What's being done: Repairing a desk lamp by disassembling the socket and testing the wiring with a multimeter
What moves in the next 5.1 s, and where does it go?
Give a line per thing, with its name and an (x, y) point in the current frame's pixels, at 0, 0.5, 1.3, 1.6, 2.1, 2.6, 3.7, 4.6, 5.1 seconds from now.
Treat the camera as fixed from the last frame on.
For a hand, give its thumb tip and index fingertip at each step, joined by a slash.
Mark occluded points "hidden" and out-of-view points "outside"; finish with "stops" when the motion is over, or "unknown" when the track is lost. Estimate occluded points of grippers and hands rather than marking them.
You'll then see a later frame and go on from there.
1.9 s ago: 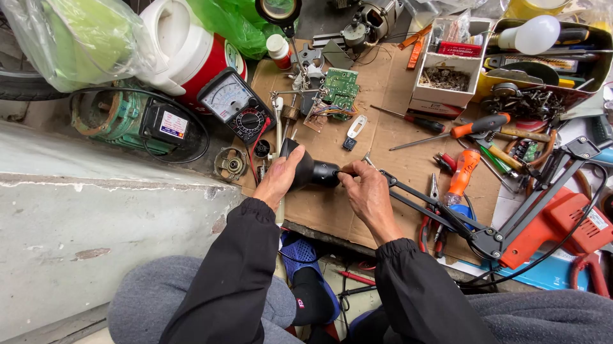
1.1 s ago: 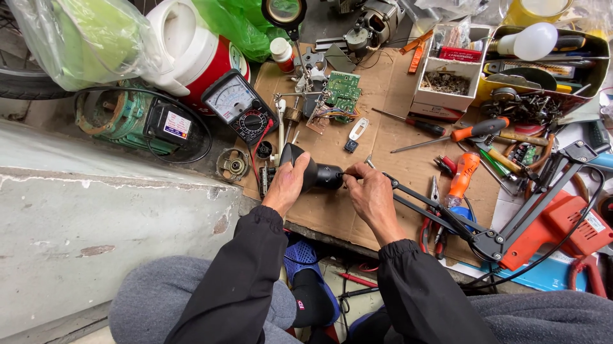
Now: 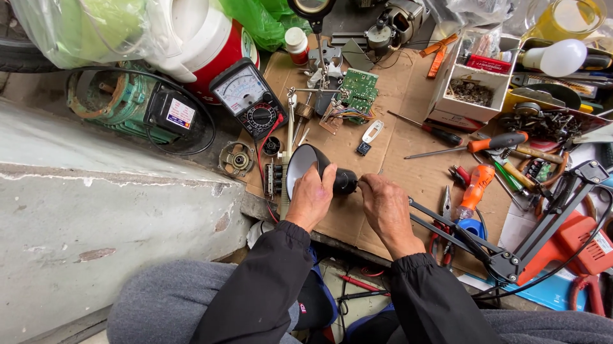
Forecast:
black desk lamp head: (316, 172) (319, 176) (329, 187) (325, 184) (321, 175) (317, 199) (326, 214) (335, 220) (338, 227)
left hand: (335, 166)/(330, 176) (354, 184)/(346, 184) (334, 191)/(331, 191) (335, 190)/(331, 193) (333, 185)/(324, 189) (314, 214)/(315, 218) (346, 201)/(328, 178) (347, 204)/(337, 188) (360, 208)/(347, 183)
right hand: (361, 183)/(359, 181) (371, 178)/(366, 174) (344, 188)/(341, 188) (347, 185)/(344, 175) (332, 211)/(355, 182) (409, 197)/(404, 201) (360, 198)/(357, 197) stops

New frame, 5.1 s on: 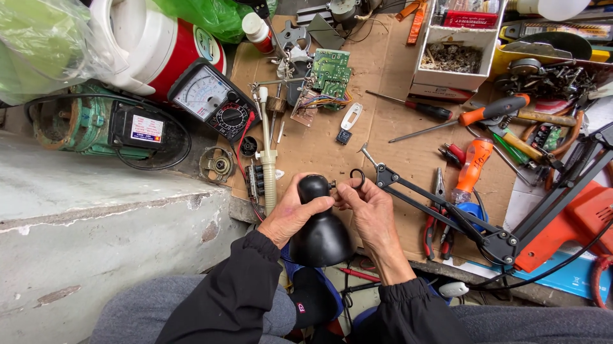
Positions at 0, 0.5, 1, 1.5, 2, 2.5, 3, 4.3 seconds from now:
black desk lamp head: (319, 224) (313, 223) (316, 223) (321, 225) (318, 224) (315, 219) (323, 219) (329, 212)
left hand: (338, 202)/(325, 176) (334, 203)/(322, 175) (331, 189)/(323, 169) (331, 184)/(326, 173) (326, 181)/(326, 172) (326, 176)/(328, 174) (332, 171)/(334, 171) (340, 154)/(339, 171)
right hand: (340, 186)/(340, 188) (339, 188)/(337, 190) (333, 187)/(335, 183) (337, 185)/(335, 184) (337, 190)/(334, 185) (356, 192)/(352, 186) (342, 190)/(340, 181) (435, 113)/(431, 107)

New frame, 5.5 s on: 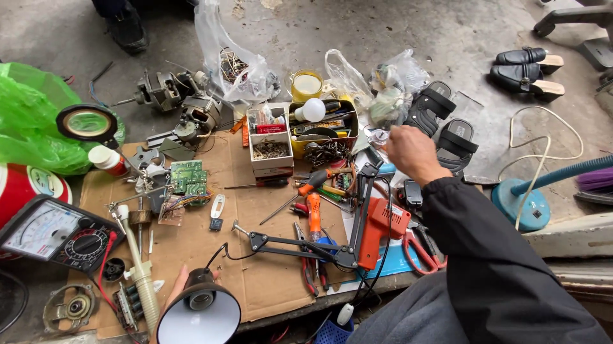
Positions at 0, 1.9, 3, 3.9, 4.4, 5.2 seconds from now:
black desk lamp head: (199, 311) hidden hidden (213, 278) (213, 285) (209, 311)
orange-handled knife: hidden (284, 269) (224, 290) (224, 279) (230, 280) (261, 262)
right hand: (393, 138)/(396, 147) (321, 270)/(316, 264) (239, 310)/(231, 288) (239, 294)/(237, 277) (242, 301)/(235, 282) (286, 288)/(281, 264)

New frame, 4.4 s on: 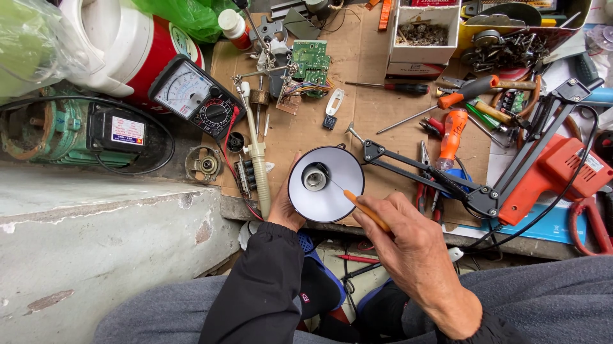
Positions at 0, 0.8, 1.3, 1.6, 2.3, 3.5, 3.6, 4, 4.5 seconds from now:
black desk lamp head: (326, 183) (317, 204) stops
orange-handled knife: (352, 198) (394, 197) (344, 206) (343, 204) (328, 195) (321, 194) (321, 194) (326, 192) (339, 191)
left hand: (280, 208)/(298, 203) (294, 172)/(299, 159) (295, 167)/(301, 156) (296, 165)/(306, 160) (298, 170)/(303, 169) (295, 169)/(303, 165) (295, 169)/(303, 166) (298, 166)/(302, 165) (309, 161)/(304, 160)
right hand: (360, 223)/(356, 200) (415, 232)/(417, 202) (361, 230)/(358, 207) (360, 225)/(354, 204) (343, 208)/(343, 208) (342, 206)/(341, 208) (342, 204)/(339, 208) (344, 201)/(335, 199) (347, 200)/(339, 193)

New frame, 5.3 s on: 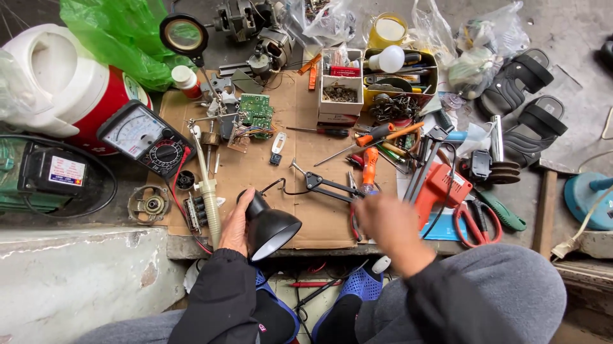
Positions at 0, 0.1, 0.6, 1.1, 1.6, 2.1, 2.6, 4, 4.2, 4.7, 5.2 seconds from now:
black desk lamp head: (267, 226) (266, 226) (239, 207) (238, 214) (238, 213) (233, 227) (230, 220) (212, 197) (210, 198) (229, 199) (224, 207)
red-handled pliers: (354, 199) (354, 199) (339, 208) (319, 222) (302, 231) (282, 217) (277, 224) (265, 237) (263, 237) (263, 240) (261, 255)
left hand: (252, 193)/(252, 200) (252, 192)/(252, 199) (249, 175)/(237, 169) (237, 170)/(233, 175) (230, 169)/(234, 185) (239, 196)/(229, 180) (243, 233)/(226, 192) (236, 238)/(218, 218) (234, 238)/(220, 217) (237, 253)/(208, 217) (204, 216)/(234, 216)
right hand: (361, 202)/(373, 210) (346, 224)/(360, 227) (344, 222)/(344, 228) (319, 240)/(319, 243) (313, 254)/(301, 242) (290, 240)/(278, 238) (284, 251)/(267, 228) (275, 272)/(263, 228) (270, 268)/(263, 224) (267, 257)/(269, 234) (269, 266)/(271, 241)

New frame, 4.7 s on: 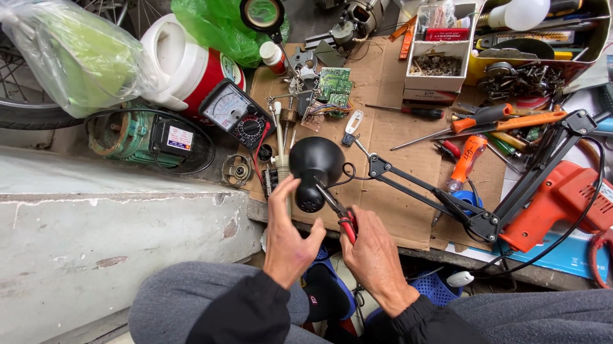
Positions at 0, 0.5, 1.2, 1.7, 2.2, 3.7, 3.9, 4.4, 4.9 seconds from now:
black desk lamp head: (315, 169) (310, 176) (299, 175) (294, 175) (290, 177) (283, 179) (283, 181) stops
red-handled pliers: (342, 215) (341, 226) (341, 228) (340, 230) (341, 227) (338, 223) (338, 225) stops
left hand: (316, 222)/(294, 183) (291, 182)/(318, 186) (298, 187)/(316, 190) (300, 189)/(317, 196) (296, 188)/(313, 193) (300, 195)/(312, 192) (301, 197)/(314, 193) (294, 197)/(313, 196) (300, 198)/(317, 197)
right hand: (344, 232)/(350, 210) (346, 241)/(351, 217) (346, 241)/(350, 219) (343, 246)/(346, 236) (342, 246)/(342, 223) (348, 252)/(337, 209) (342, 251)/(335, 211) (347, 256)/(332, 217) (346, 252)/(337, 225)

